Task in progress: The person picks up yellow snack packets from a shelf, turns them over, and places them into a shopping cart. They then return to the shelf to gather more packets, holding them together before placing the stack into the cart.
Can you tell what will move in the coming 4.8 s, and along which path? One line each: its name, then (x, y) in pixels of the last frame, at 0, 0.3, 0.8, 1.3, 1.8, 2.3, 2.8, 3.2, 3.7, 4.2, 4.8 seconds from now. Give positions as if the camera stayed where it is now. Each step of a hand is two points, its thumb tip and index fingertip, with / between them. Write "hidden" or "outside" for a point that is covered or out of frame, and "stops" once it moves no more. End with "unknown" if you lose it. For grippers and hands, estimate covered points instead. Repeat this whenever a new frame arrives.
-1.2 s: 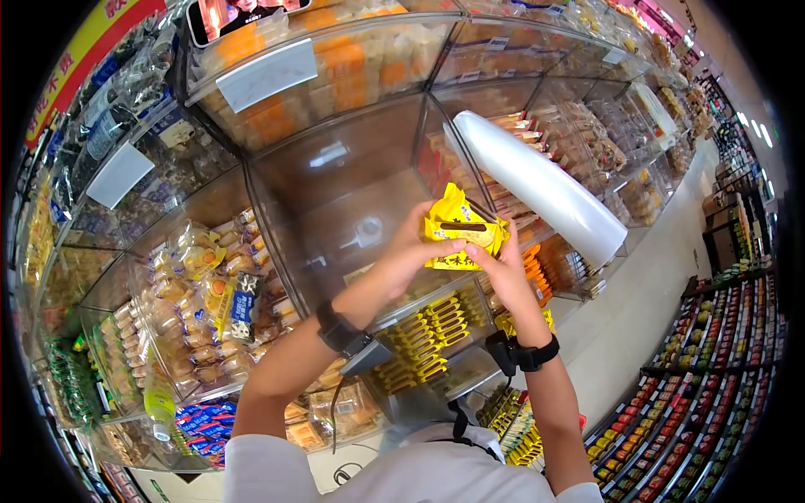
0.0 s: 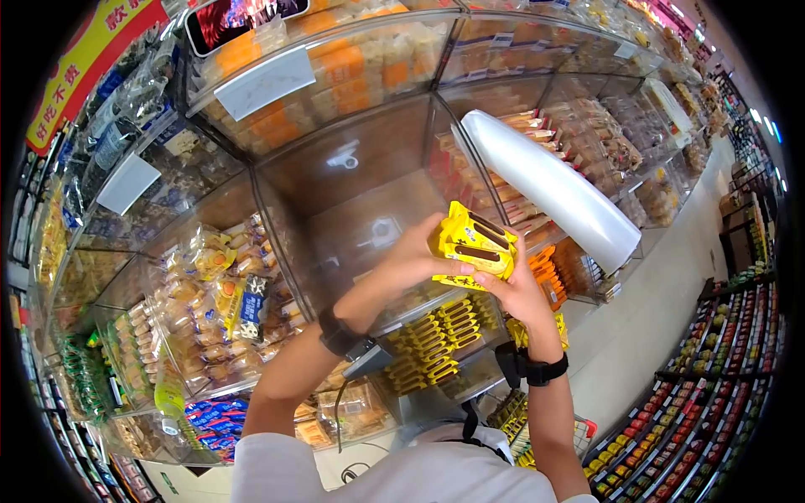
left hand: (469, 270)/(464, 228) (474, 270)/(467, 226) (475, 268)/(467, 225) (473, 267)/(468, 222) (474, 263)/(468, 224) (474, 261)/(467, 224) (457, 223)/(460, 230) stops

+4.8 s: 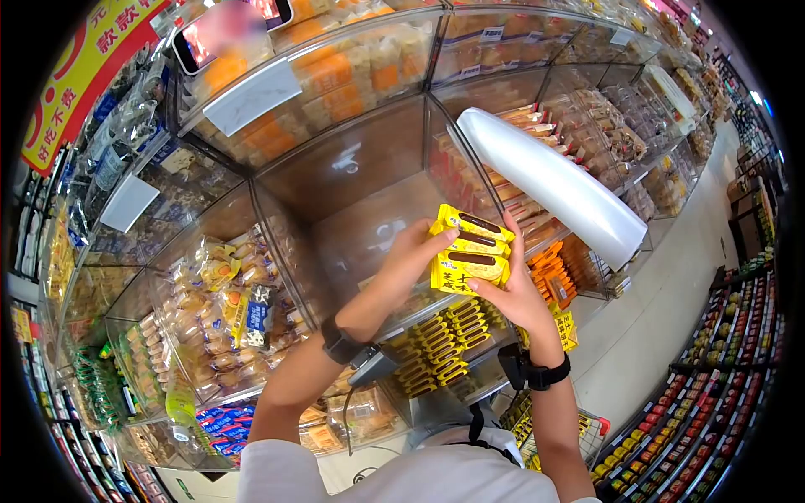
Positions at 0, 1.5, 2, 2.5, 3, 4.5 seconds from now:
left hand: (452, 231)/(455, 228) (450, 228)/(453, 221) (448, 226)/(455, 226) (441, 246)/(457, 224) (437, 247)/(457, 222) (433, 252)/(460, 221)

